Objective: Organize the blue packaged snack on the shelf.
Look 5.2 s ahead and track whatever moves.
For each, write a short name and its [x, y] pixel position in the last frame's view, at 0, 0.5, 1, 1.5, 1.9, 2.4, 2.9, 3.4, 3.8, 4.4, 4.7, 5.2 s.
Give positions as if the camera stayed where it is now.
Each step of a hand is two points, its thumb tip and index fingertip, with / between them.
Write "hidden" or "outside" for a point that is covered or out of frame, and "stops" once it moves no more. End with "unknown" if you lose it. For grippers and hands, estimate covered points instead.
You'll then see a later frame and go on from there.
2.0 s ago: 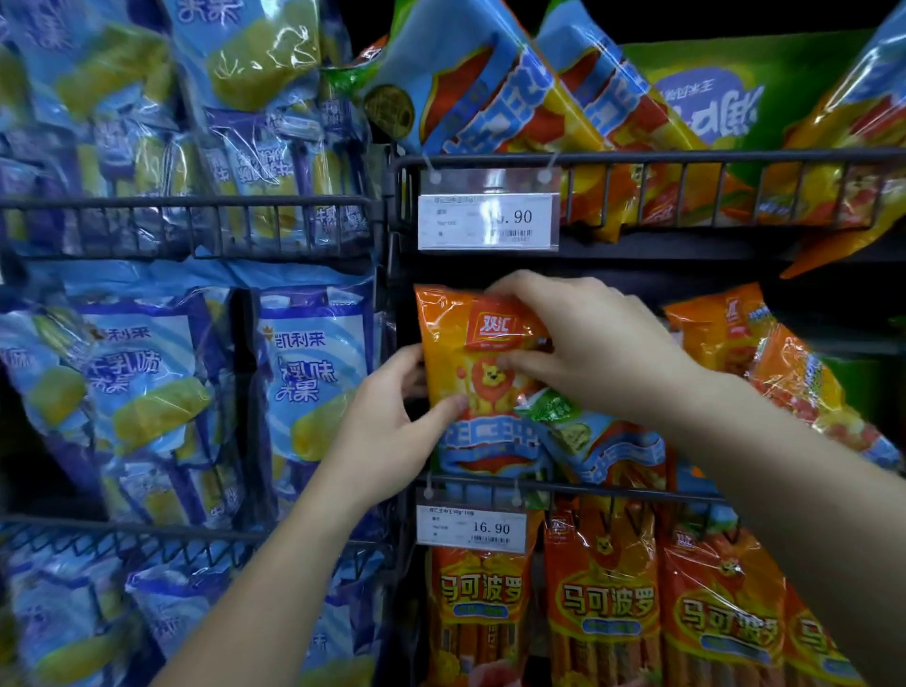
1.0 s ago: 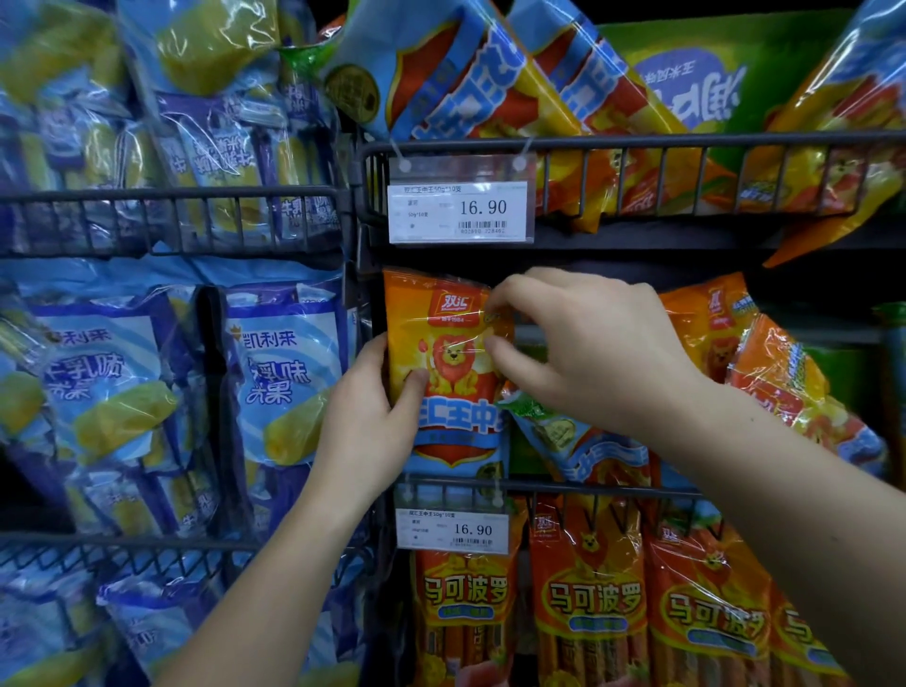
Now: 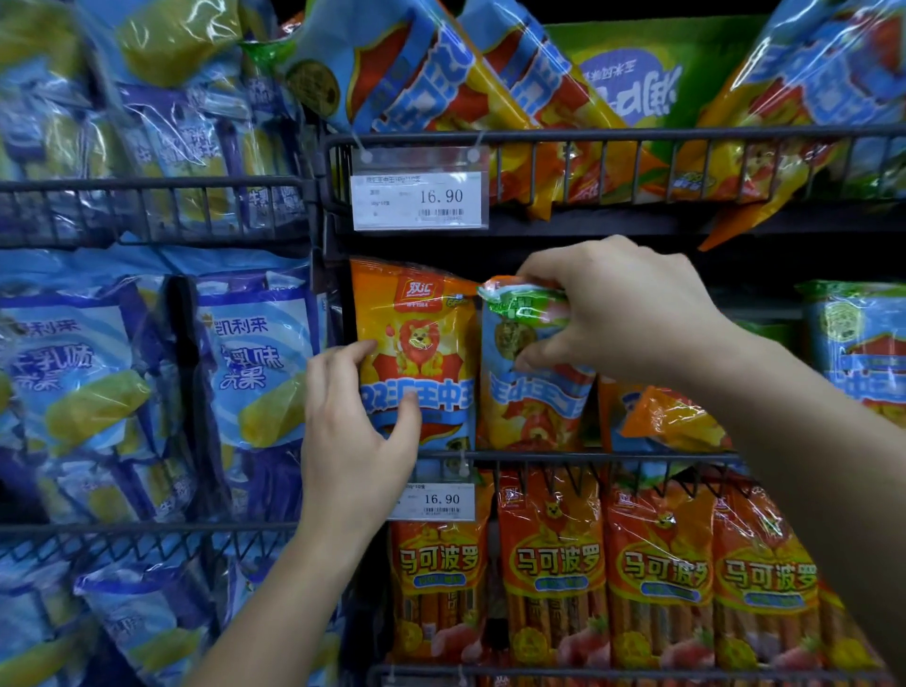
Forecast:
orange and blue sausage pack: [535, 375] [604, 323] [667, 289] [596, 334] [586, 319] [562, 308] [541, 351] [547, 367] [548, 364] [566, 385] [566, 385] [546, 374]
orange and blue sausage pack: [687, 418] [687, 418] [687, 418] [687, 418] [687, 418] [687, 418] [687, 418] [687, 418] [687, 418] [701, 385] [712, 375] [718, 376]
left hand: [413, 388]/[378, 343] [496, 397]/[465, 368] [603, 387]/[541, 359] [587, 356]/[542, 335] [586, 354]/[532, 303] [545, 336]/[509, 289] [540, 372]/[506, 310] [537, 354]/[499, 300] [534, 343]/[461, 276] [545, 318]/[465, 252] [561, 330]/[493, 264] [536, 288]/[492, 301]
right hand: [502, 362]/[519, 294] [603, 293]/[645, 264] [742, 269]/[756, 271] [671, 358]/[679, 349] [622, 380]/[643, 325] [565, 343]/[599, 285] [543, 379]/[580, 329] [551, 337]/[592, 331] [554, 337]/[596, 318] [652, 319]/[682, 284] [671, 345]/[703, 291] [679, 401]/[706, 292]

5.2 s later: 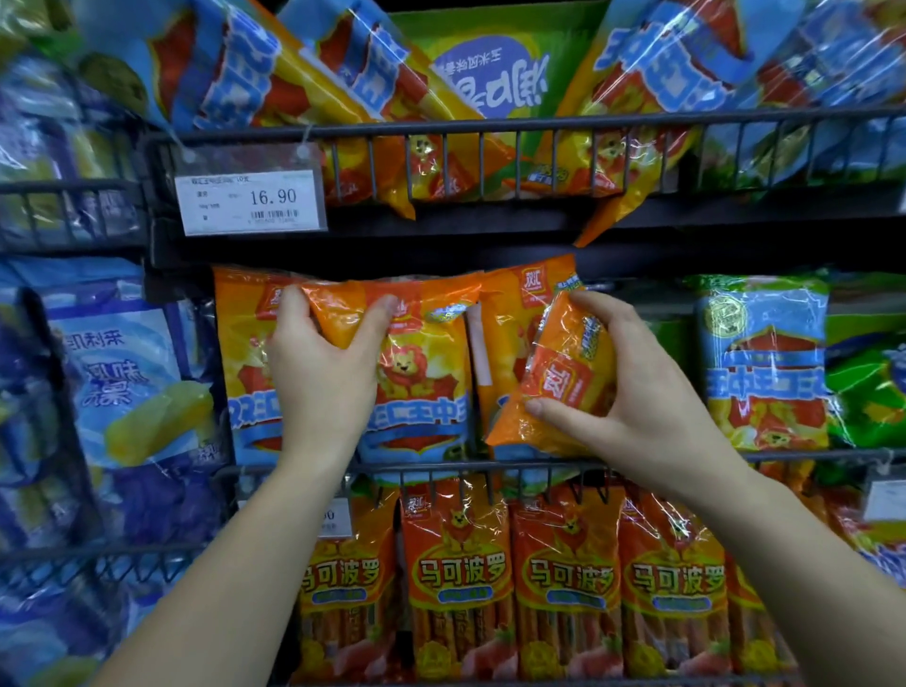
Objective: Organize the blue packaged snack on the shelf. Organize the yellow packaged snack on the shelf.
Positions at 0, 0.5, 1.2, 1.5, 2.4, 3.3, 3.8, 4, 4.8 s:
orange and blue sausage pack: [580, 380] [582, 382] [599, 389] [601, 390] [674, 337] [681, 339] [696, 332] [707, 334] [697, 356]
left hand: [389, 292]/[347, 306] [389, 274]/[351, 284] [439, 321]/[365, 267] [525, 388]/[479, 343] [622, 418]/[562, 350] [636, 400]/[614, 338] [634, 384]/[610, 309] [657, 384]/[635, 319] [633, 414]/[575, 338]
right hand: [530, 408]/[571, 291] [547, 421]/[579, 292] [573, 443]/[599, 296] [581, 464]/[597, 319] [607, 372]/[649, 304] [664, 360]/[652, 301] [660, 336]/[664, 284] [660, 334]/[671, 272] [638, 358]/[695, 262]

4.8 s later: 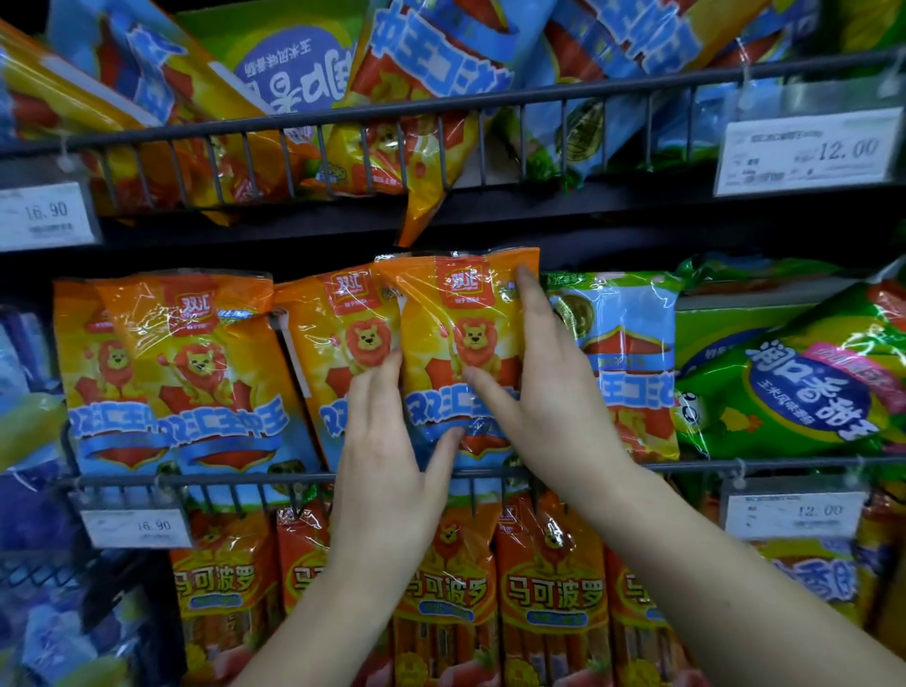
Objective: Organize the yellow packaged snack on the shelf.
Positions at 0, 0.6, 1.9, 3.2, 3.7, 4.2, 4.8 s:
orange and blue sausage pack: [467, 365] [430, 371] stops
orange and blue sausage pack: [623, 371] [623, 371] [629, 385] [716, 346] [672, 317] [620, 305] [618, 372]
left hand: [462, 424]/[398, 344] [520, 423]/[472, 358] [587, 440]/[541, 357] [629, 373]/[533, 310] unknown
right hand: [464, 364]/[523, 258] [633, 335]/[667, 269] [591, 395]/[637, 285] [817, 335]/[816, 317] [754, 411]/[723, 352] [633, 382]/[648, 331] [628, 356]/[654, 299]

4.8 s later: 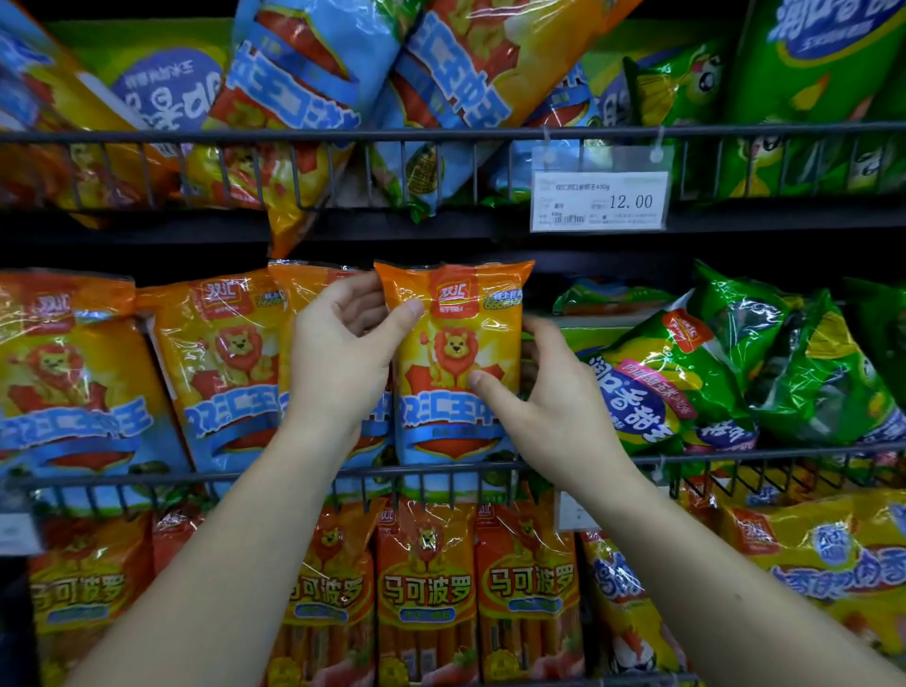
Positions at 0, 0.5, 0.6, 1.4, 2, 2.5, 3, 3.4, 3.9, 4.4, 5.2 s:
green corn sausage pack: [651, 385] [651, 385] [651, 385] [658, 388] [638, 368] [602, 348] [600, 363] [607, 355] stops
green corn sausage pack: [739, 340] [739, 340] [739, 340] [739, 340] [739, 340] [739, 340] [739, 340] [739, 340] [740, 350] [721, 355] [725, 353]
green corn sausage pack: [832, 380] [832, 380] [832, 380] [832, 380] [832, 380] [832, 380] [832, 380] [832, 380] [832, 380] [811, 377] [854, 346]
left hand: [421, 301]/[396, 272] [411, 321]/[380, 280] [416, 319]/[384, 283] [668, 433]/[623, 321] [647, 395]/[606, 330] [629, 337]/[561, 324] [626, 363]/[522, 290] [647, 367]/[613, 313] [746, 416]/[702, 322] [735, 413]/[692, 346] [725, 397]/[705, 348]
right hand: [470, 366]/[500, 317] [461, 366]/[488, 339] [462, 373]/[488, 333] [682, 449]/[718, 407] [712, 446]/[710, 405] [729, 437]/[721, 408] [730, 420]/[718, 394] [742, 423]/[724, 397] [828, 421]/[807, 393] [776, 436]/[812, 360] [827, 326]/[889, 281]

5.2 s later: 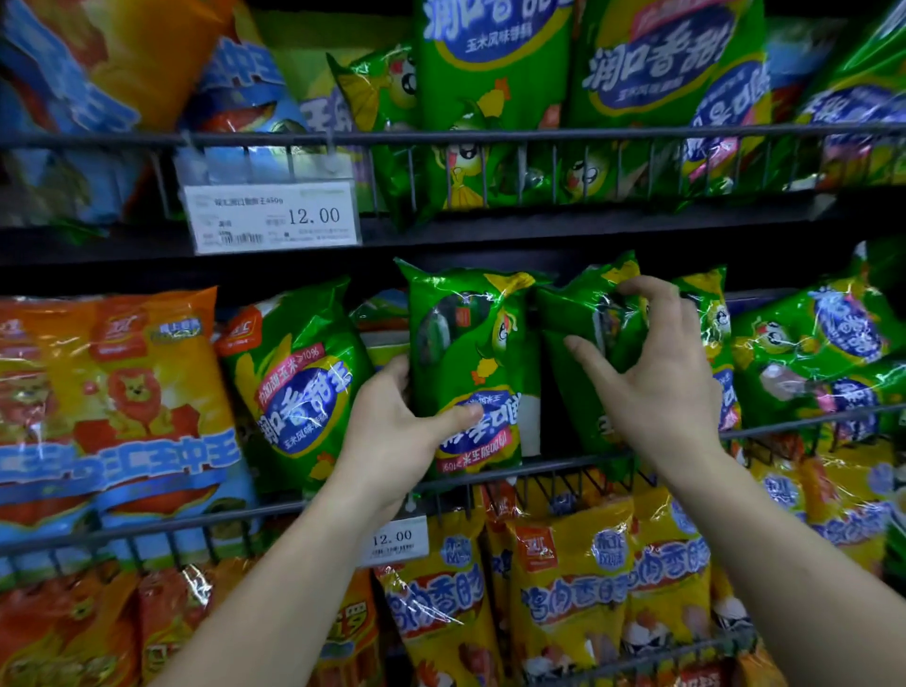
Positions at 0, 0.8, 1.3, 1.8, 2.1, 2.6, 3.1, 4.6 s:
green corn sausage pack: [470, 371] [493, 323] [541, 327] [548, 421] [559, 437] [567, 428] [575, 427] [438, 400]
green corn sausage pack: [602, 354] [606, 366] [643, 376] stops
left hand: [479, 416]/[457, 366] [507, 369]/[454, 299] [532, 402]/[488, 266] [527, 419]/[488, 394] [554, 484]/[588, 292] [539, 380]/[444, 291] [577, 390]/[498, 359] [472, 466]/[415, 383]
right hand: [574, 336]/[624, 288] [579, 360]/[621, 305] [565, 368]/[591, 248] [544, 463]/[530, 346] [529, 484]/[531, 395] [564, 456]/[563, 417] [593, 467]/[566, 403] [528, 376]/[521, 337]

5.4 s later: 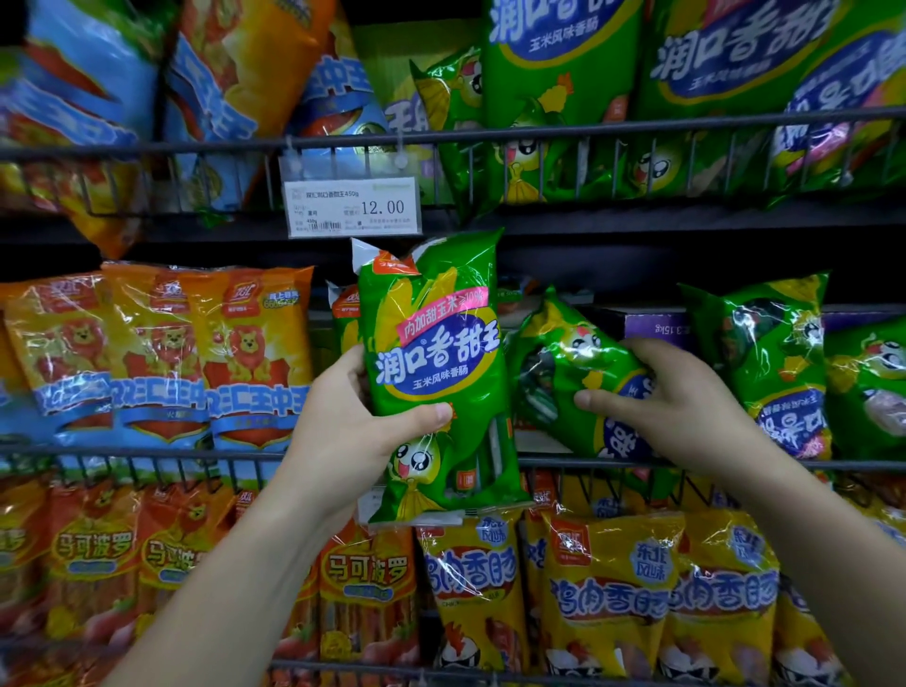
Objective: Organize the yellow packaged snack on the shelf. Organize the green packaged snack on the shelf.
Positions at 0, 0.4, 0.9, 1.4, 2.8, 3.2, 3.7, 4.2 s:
green corn sausage pack: [439, 375] [495, 322] [533, 372] [572, 308] stops
green corn sausage pack: [595, 385] [641, 348] [671, 347] [658, 350] [711, 409] [739, 469] [771, 447] [760, 362]
left hand: [449, 420]/[423, 355] [503, 389]/[465, 317] [544, 364]/[486, 333] [505, 359]/[463, 290] [675, 376]/[634, 311] [749, 402]/[679, 324] [774, 405]/[663, 326] [742, 322]/[692, 276]
right hand: [571, 394]/[605, 347] [637, 336]/[657, 333] [674, 323]/[700, 332] [665, 333]/[715, 304] [795, 398]/[843, 312] [732, 492]/[719, 419] [773, 436]/[742, 399] [761, 364]/[755, 324]

